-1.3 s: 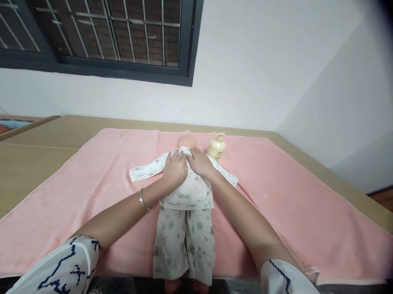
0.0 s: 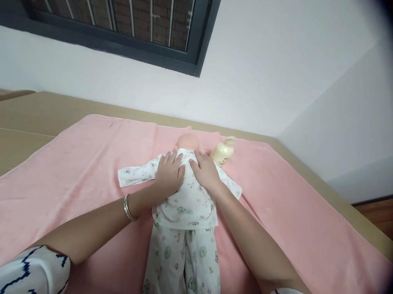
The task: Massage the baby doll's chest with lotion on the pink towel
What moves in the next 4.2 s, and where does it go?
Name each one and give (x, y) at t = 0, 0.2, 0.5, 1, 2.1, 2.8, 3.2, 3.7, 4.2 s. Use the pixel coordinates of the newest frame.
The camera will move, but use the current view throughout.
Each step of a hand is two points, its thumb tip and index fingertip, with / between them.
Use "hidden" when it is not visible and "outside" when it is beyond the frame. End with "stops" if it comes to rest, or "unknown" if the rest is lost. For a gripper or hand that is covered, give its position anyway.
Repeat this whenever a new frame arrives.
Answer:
left hand: (182, 164)/(182, 154) (181, 161)/(179, 152) (177, 153)/(172, 155) (186, 164)/(182, 154) (193, 170)/(190, 157) (199, 187)/(197, 168) (198, 184)/(196, 165) (185, 161)/(182, 153) (182, 161)/(179, 152)
right hand: (191, 158)/(194, 150) (192, 156)/(194, 151) (185, 164)/(195, 156) (189, 162)/(194, 153) (194, 159)/(190, 156) (195, 157)/(192, 153) (195, 157)/(192, 156) (193, 165)/(191, 168) (196, 157)/(190, 157)

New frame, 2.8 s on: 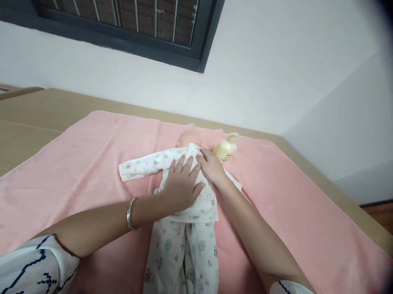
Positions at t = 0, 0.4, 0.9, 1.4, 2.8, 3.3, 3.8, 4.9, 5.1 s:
left hand: (202, 182)/(200, 164) (200, 179)/(199, 161) (187, 157)/(185, 149) (185, 157)/(182, 148) (189, 168)/(185, 155) (190, 170)/(188, 156) (188, 167)/(186, 156) (175, 152)/(180, 149) (175, 152)/(180, 149)
right hand: (198, 153)/(195, 150) (198, 153)/(195, 152) (196, 161)/(193, 164) (198, 154)/(193, 154) (198, 154)/(194, 157) (197, 153)/(196, 151) (198, 154)/(195, 160) (178, 171)/(177, 157) (183, 166)/(181, 151)

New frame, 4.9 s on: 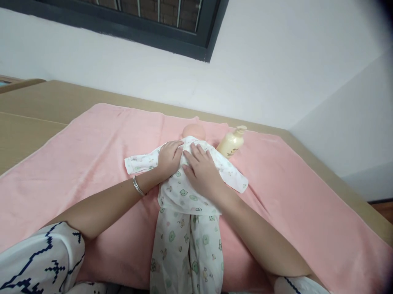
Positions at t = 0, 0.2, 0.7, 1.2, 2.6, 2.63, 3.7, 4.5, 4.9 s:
baby doll in white patterned pajamas: (190, 196) (189, 195) (189, 197) (191, 191) stops
left hand: (180, 146)/(185, 143) (180, 146)/(185, 143) (180, 148)/(185, 144) (181, 204)/(185, 206) (191, 160)/(196, 146) (191, 159)/(195, 144) (189, 154)/(195, 153) (175, 140)/(173, 149) (174, 138)/(172, 149)
right hand: (184, 164)/(183, 151) (189, 160)/(187, 145) (187, 163)/(184, 150) (199, 219)/(197, 224) (196, 155)/(193, 143) (196, 155)/(194, 142) (181, 174)/(186, 153) (175, 186)/(183, 166) (176, 192)/(182, 172)

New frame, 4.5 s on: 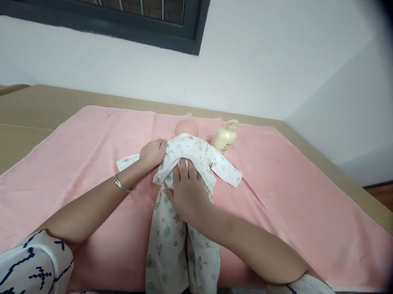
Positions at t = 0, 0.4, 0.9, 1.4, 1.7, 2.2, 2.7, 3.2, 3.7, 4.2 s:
left hand: (166, 139)/(165, 148) (164, 137)/(164, 149) (165, 140)/(165, 150) (164, 140)/(165, 148) (164, 139)/(165, 149) (157, 133)/(163, 143) (154, 132)/(159, 137) (156, 133)/(158, 137) (159, 132)/(161, 137) (179, 160)/(178, 169)
right hand: (167, 187)/(175, 165) (168, 192)/(174, 171) (182, 191)/(176, 177) (190, 170)/(187, 178) (194, 170)/(189, 176) (201, 174)/(192, 177) (201, 168)/(196, 176) (206, 166)/(199, 173) (207, 161)/(201, 168) (204, 153)/(201, 161)

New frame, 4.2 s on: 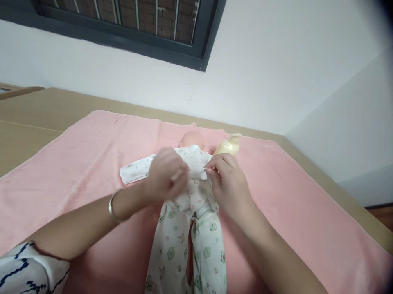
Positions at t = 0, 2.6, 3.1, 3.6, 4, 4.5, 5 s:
baby doll in white patterned pajamas: (189, 198) (187, 204) (187, 205) (190, 210) stops
right hand: (210, 165)/(207, 172) (201, 234)/(194, 233) (199, 252)/(188, 256) (243, 148)/(246, 123) (238, 150)/(233, 133) (162, 244)/(172, 178) (183, 226)/(180, 180)

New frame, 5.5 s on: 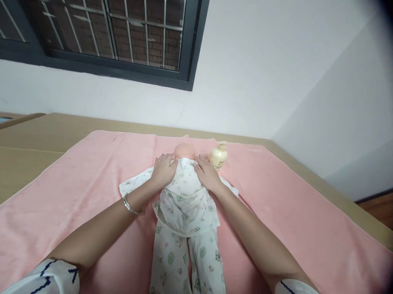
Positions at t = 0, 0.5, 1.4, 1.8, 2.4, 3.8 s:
left hand: (175, 159)/(174, 155) (186, 173)/(181, 162) (177, 160)/(173, 160) (190, 174)/(183, 162) (201, 189)/(193, 170) (179, 163)/(176, 160)
right hand: (195, 162)/(194, 157) (192, 162)/(193, 159) (188, 173)/(192, 178) unknown

